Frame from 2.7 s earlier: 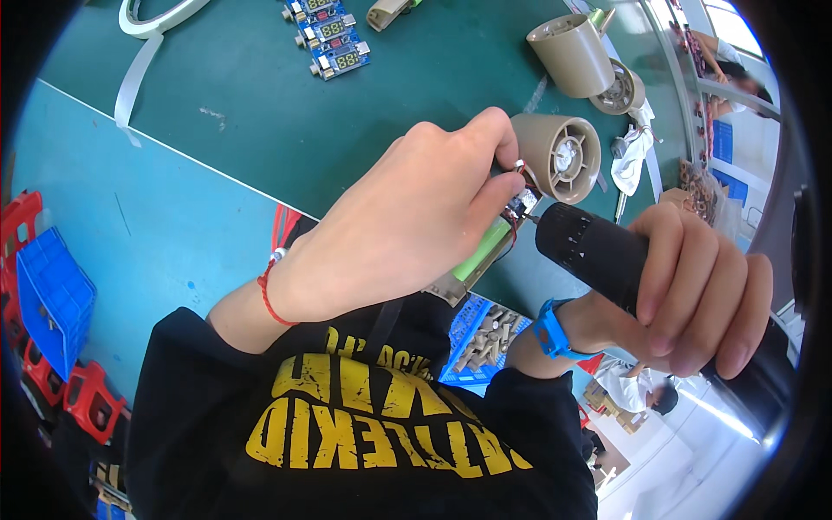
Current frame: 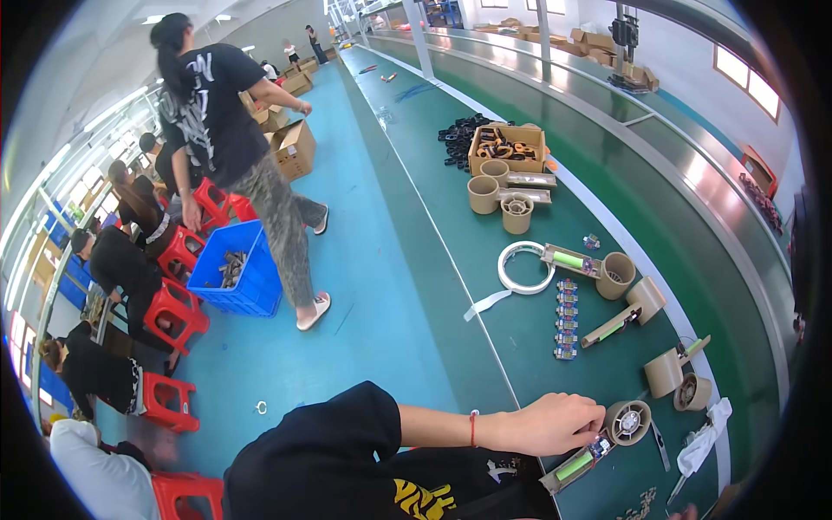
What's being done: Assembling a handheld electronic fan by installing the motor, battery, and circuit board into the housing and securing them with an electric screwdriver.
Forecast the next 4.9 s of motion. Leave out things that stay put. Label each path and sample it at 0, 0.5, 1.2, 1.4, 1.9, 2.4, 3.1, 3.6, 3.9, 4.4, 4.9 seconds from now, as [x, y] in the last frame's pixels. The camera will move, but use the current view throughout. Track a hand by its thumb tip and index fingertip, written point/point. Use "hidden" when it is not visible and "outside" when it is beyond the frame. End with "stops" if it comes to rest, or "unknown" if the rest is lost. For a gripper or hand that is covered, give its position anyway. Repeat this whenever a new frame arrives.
tan fan housing with motor and green battery: [614, 434] [614, 437] [615, 440] [616, 439] [612, 445] [608, 433] [601, 437] [603, 427] [595, 427] [616, 458] [613, 463]
small blue circuit board with display: [599, 446] [604, 451] [604, 450] [604, 449] [601, 455] [597, 445] [591, 448] [593, 440] [585, 438] [607, 473] [607, 479]
left hand: [595, 438]/[586, 432] [595, 444]/[587, 437] [592, 449]/[589, 437] [592, 448]/[590, 436] [589, 455]/[588, 443] [584, 443]/[585, 434] [579, 444]/[582, 436] [581, 437]/[583, 429] [575, 431]/[577, 428] [584, 414]/[598, 401] [581, 416]/[583, 414]

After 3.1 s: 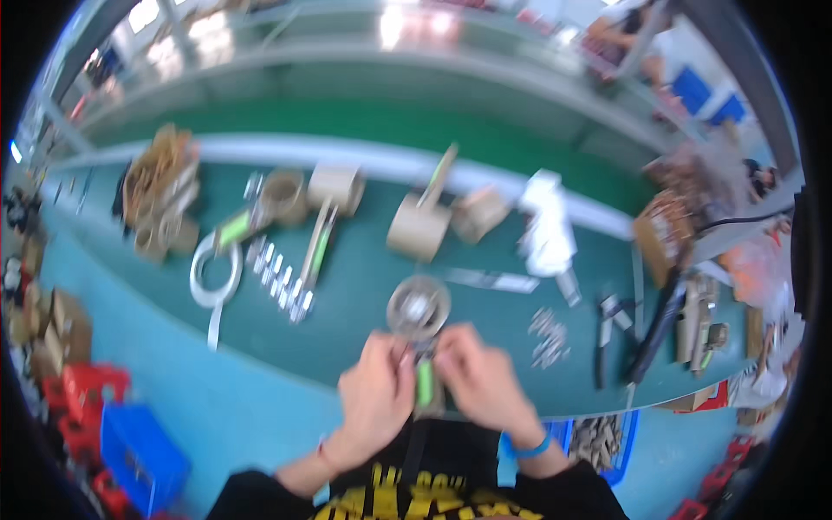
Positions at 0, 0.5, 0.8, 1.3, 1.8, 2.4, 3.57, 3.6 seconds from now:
tan fan housing with motor and green battery: [421, 333] [413, 323] [406, 330] [459, 332] [462, 338] [426, 338] [454, 321] [459, 320]
small blue circuit board with display: [422, 350] [417, 340] [408, 347] [466, 353] [472, 359] [443, 362] [478, 363] [483, 364]
left hand: [406, 358]/[399, 351] [403, 349]/[395, 343] [391, 352]/[388, 348] [356, 358]/[354, 336] [348, 368]/[357, 357] [424, 388]/[410, 364] [461, 379]/[454, 370] [459, 379]/[453, 368]
right hand: [438, 359]/[442, 347] [429, 344]/[434, 336] [421, 353]/[429, 344] [473, 357]/[486, 346] [478, 362]/[488, 350] [448, 369]/[453, 339] [465, 373]/[468, 349] [471, 377]/[478, 353]

